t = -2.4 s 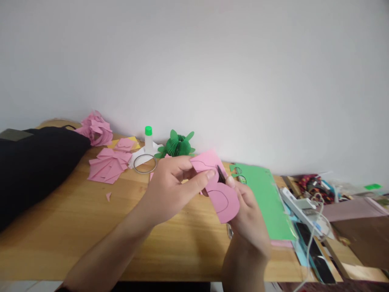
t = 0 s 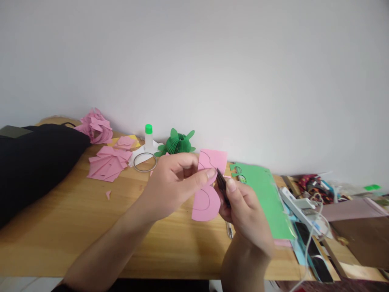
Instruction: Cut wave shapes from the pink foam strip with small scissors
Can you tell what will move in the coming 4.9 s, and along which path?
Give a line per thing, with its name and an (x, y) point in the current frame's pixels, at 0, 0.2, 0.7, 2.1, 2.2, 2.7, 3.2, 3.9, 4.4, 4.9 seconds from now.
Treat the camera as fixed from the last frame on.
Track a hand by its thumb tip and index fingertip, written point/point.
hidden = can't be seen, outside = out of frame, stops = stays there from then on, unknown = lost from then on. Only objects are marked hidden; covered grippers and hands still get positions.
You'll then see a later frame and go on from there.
left hand: (213, 171)/(207, 185) (213, 171)/(207, 184) (213, 169)/(208, 181) (211, 171)/(210, 186) (211, 171)/(209, 187) (212, 173)/(206, 188) (212, 171)/(209, 187) (213, 173)/(209, 188) (209, 170)/(195, 190) (207, 171)/(194, 193)

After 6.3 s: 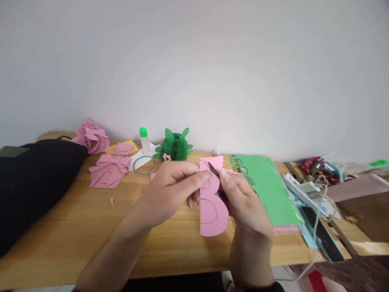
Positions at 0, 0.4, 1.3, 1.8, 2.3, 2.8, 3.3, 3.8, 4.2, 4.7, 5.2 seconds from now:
pink wavy foam strip with drawn curves: (211, 197) (211, 198) (218, 199) (222, 197) (222, 195) (219, 196) (217, 198) (213, 198) (208, 197) (205, 196) (202, 199)
small black scissors: (218, 178) (217, 177) (216, 170) (216, 167) (215, 166) (216, 167) (215, 169) (215, 173) (216, 176) (215, 179) (215, 180)
left hand: (209, 175)/(199, 199) (210, 173)/(198, 199) (215, 174)/(193, 201) (213, 173)/(194, 202) (215, 174)/(193, 202) (211, 174)/(196, 201) (203, 168)/(193, 194) (201, 170)/(190, 194) (202, 169)/(191, 194) (202, 170)/(192, 193) (200, 172)/(190, 195)

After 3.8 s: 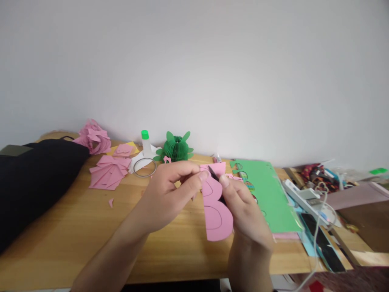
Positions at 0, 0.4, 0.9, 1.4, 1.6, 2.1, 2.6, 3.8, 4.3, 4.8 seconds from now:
pink wavy foam strip with drawn curves: (213, 202) (209, 201) (205, 200) (203, 203) (201, 206) (197, 209) (194, 210) (189, 217) (190, 213) (185, 182)
small black scissors: (216, 177) (216, 180) (216, 183) (215, 184) (215, 186) (214, 188) (214, 189) (212, 191) (221, 182) hidden
left hand: (202, 173)/(190, 198) (203, 172)/(192, 198) (203, 174)/(193, 197) (201, 176)/(191, 199) (201, 177)/(189, 200) (201, 179)/(183, 201) (200, 182)/(178, 201) (200, 186)/(179, 201) (199, 182)/(186, 205) (179, 157)/(184, 172)
right hand: (219, 177)/(218, 203) (218, 177)/(220, 206) (217, 178)/(222, 208) (218, 179)/(224, 210) (218, 181)/(223, 211) (217, 183)/(222, 212) (216, 184)/(223, 213) (215, 185)/(226, 214) (227, 173)/(224, 204) (204, 193)/(203, 187)

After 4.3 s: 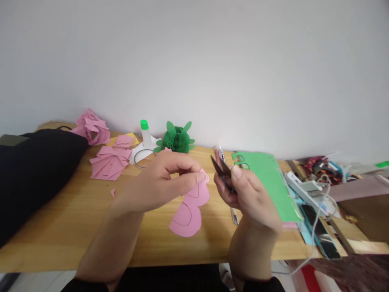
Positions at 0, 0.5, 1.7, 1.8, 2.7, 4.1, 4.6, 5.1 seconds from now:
pink wavy foam strip with drawn curves: (191, 204) (186, 174) (187, 179) (186, 177) (205, 149) hidden (191, 150) (191, 150)
small black scissors: (224, 174) hidden hidden hidden (247, 154) (219, 169) stops
left hand: (201, 173)/(187, 196) (179, 147)/(185, 163) (176, 153)/(177, 169) (175, 151)/(176, 171) (188, 146)/(190, 163) unknown
right hand: (231, 164)/(227, 195) (206, 184)/(204, 179) (241, 180)/(245, 178) (238, 178)/(241, 175) (225, 152)/(226, 159) (227, 158)/(210, 183) (223, 158)/(210, 182) (222, 158)/(208, 180)

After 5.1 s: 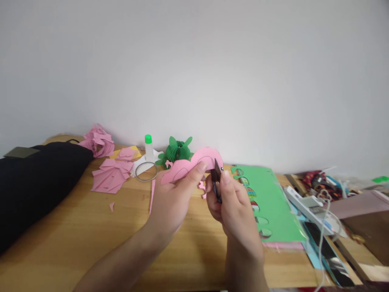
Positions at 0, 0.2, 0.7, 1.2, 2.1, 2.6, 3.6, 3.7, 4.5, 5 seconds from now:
left hand: (203, 163)/(203, 186) (203, 163)/(205, 185) (205, 161)/(205, 180) (206, 162)/(204, 179) (210, 166)/(206, 182) unknown
right hand: (221, 171)/(208, 193) (221, 171)/(208, 193) (221, 171)/(209, 193) (221, 173)/(209, 196) (220, 174)/(210, 198) stops

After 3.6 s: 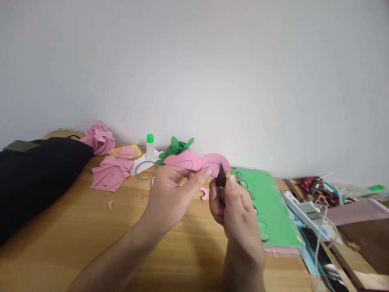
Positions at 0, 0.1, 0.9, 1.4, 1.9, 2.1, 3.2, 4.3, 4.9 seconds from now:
left hand: (212, 168)/(208, 194) (211, 167)/(210, 190) (211, 166)/(209, 187) (211, 166)/(211, 185) (211, 166)/(210, 185) (212, 166)/(213, 182) (213, 165)/(210, 178) (210, 163)/(207, 176) (209, 166)/(207, 177)

